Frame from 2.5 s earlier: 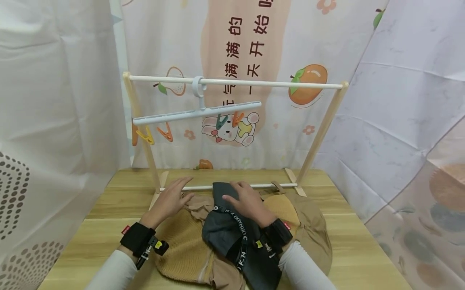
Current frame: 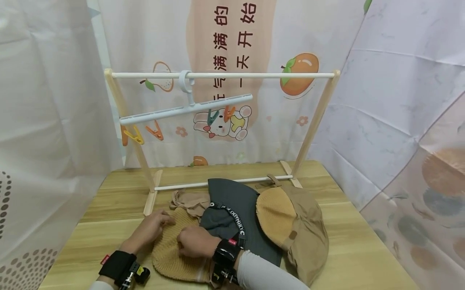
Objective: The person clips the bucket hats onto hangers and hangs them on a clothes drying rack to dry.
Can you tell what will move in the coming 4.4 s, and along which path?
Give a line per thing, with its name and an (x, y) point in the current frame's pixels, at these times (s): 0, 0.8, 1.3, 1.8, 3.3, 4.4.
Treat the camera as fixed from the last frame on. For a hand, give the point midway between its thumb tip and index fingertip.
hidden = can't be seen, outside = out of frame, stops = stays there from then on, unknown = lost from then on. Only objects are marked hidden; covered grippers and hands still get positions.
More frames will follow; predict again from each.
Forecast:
tan bucket hat with woven crown and ruffled brim: (187, 262) (187, 260) (187, 257) (188, 254) (188, 250) (191, 246)
right hand: (182, 254) (184, 251) (185, 247) (183, 239) (186, 239) (187, 236)

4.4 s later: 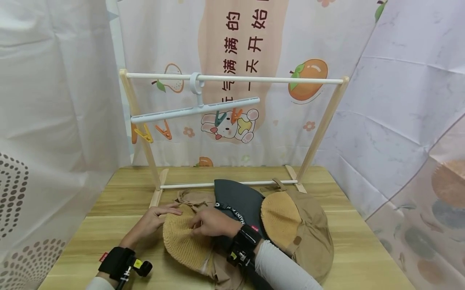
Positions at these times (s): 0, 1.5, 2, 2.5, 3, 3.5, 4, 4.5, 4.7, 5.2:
tan bucket hat with woven crown and ruffled brim: (195, 245) (201, 242) (201, 239) (201, 237) (201, 234) (199, 230) (197, 229) (197, 226) (197, 225) (196, 221)
left hand: (177, 218) (186, 203) (185, 198) (185, 193) (186, 189) (184, 185) (184, 183) (185, 179) (187, 177) (187, 173)
right hand: (191, 234) (194, 223) (195, 219) (196, 216) (197, 210) (196, 207) (195, 204) (199, 198) stops

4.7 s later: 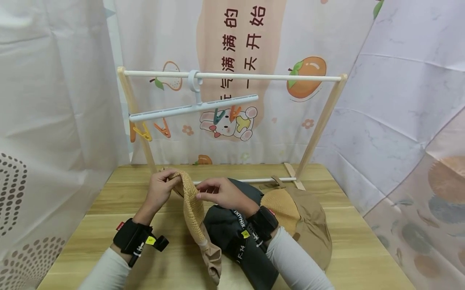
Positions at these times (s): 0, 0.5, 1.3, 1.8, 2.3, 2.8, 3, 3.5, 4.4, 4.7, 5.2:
tan bucket hat with woven crown and ruffled brim: (196, 222) (195, 219) (197, 213) (199, 208) (200, 205) (205, 198) (210, 195) (214, 188) (221, 181) (224, 176) (227, 175)
left hand: (186, 175) (186, 171) (188, 165) (191, 162) (192, 159) (193, 152) (198, 151) (205, 143) (215, 139) (219, 137) (224, 136)
right hand: (199, 194) (196, 193) (201, 180) (207, 168) (211, 163) (215, 157) (214, 155) (221, 148) (231, 137) (232, 132) (235, 125)

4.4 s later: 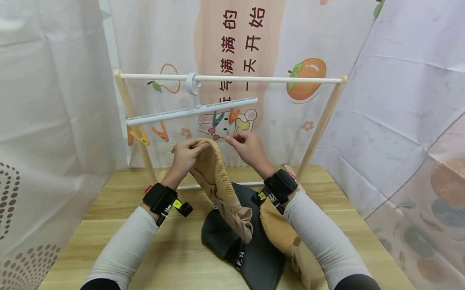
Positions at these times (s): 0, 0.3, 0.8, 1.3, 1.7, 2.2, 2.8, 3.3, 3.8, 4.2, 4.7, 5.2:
tan bucket hat with woven crown and ruffled brim: (221, 185) (224, 180) (227, 179) (230, 176) (230, 174) (233, 171) (228, 167) stops
left hand: (214, 142) (218, 141) (223, 139) (226, 137) (228, 136) (229, 133) (226, 131) (227, 131) (226, 131) (223, 129) (225, 127) (220, 130)
right hand: (231, 140) (232, 135) (235, 128) (239, 125) (238, 122) (241, 121) (236, 118) (232, 116) (233, 119) (230, 120) (229, 119) (229, 124)

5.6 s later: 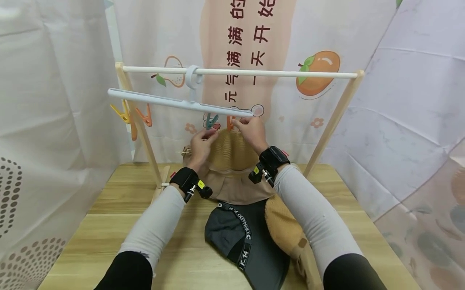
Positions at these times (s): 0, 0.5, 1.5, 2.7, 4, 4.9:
tan bucket hat with woven crown and ruffled brim: (230, 168) (215, 169) (215, 173) stops
left hand: (221, 132) (211, 134) (206, 147) (216, 173) (219, 202) (217, 217)
right hand: (238, 124) (232, 134) (234, 154) (232, 185) (229, 212) (226, 231)

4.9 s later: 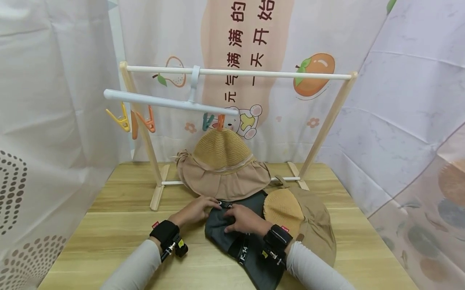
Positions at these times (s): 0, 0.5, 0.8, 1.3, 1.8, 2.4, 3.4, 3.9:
dark gray hat with lettered band: (244, 241) (244, 243) (243, 243) (248, 242) (252, 240) (254, 238) (256, 228) (256, 227)
left hand: (217, 213) (217, 217) (218, 217) (223, 217) (222, 213) (228, 208) (231, 193) (228, 191)
right hand: (227, 227) (230, 232) (230, 229) (233, 223) (236, 217) (239, 211) (241, 198) (240, 195)

